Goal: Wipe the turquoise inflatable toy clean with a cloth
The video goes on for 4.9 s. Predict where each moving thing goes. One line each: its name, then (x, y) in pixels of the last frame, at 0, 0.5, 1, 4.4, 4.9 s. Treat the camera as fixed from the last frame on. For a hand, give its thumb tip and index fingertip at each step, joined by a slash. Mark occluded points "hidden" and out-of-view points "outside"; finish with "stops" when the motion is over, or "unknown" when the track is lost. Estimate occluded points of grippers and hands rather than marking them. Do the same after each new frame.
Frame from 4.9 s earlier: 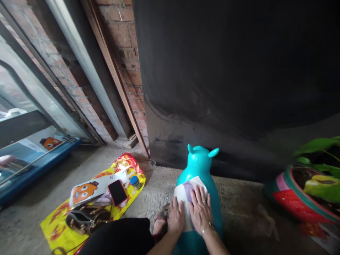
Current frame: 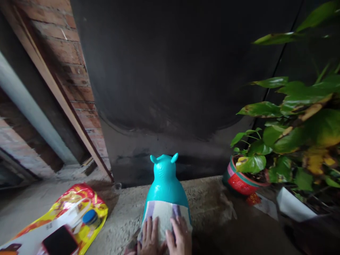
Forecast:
white and purple striped cloth: (166, 219) (168, 227) (165, 222) hidden (161, 199)

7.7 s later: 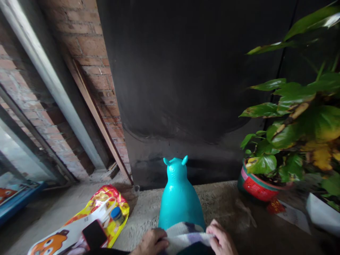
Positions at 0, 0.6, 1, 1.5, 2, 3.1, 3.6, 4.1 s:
white and purple striped cloth: (185, 237) (181, 209) (180, 201) (180, 220) (180, 209) (182, 209) (181, 205) (183, 222)
right hand: (213, 238)/(208, 239) (205, 195)/(202, 195) (208, 207)/(204, 208) (192, 204)/(192, 195) (183, 200)/(185, 190) (190, 196)/(192, 187) (193, 203)/(196, 198) unknown

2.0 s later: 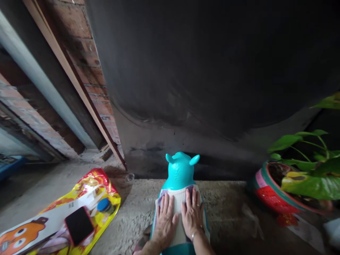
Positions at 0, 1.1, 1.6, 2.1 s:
white and purple striped cloth: (180, 215) (183, 215) (182, 211) (183, 233)
left hand: (175, 214)/(172, 198) (185, 219)/(184, 202) (185, 215)/(187, 201) (179, 249)/(178, 230)
right hand: (185, 204)/(188, 191) (194, 200)/(196, 188) (197, 209)/(199, 200) unknown

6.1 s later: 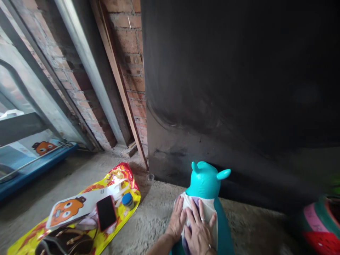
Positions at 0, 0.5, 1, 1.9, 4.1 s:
white and purple striped cloth: (195, 215) (195, 240) (196, 235) (200, 251) (211, 248)
left hand: (185, 210)/(182, 199) (185, 250)/(181, 233) (184, 236)/(181, 219) outside/(188, 240) outside/(221, 245)

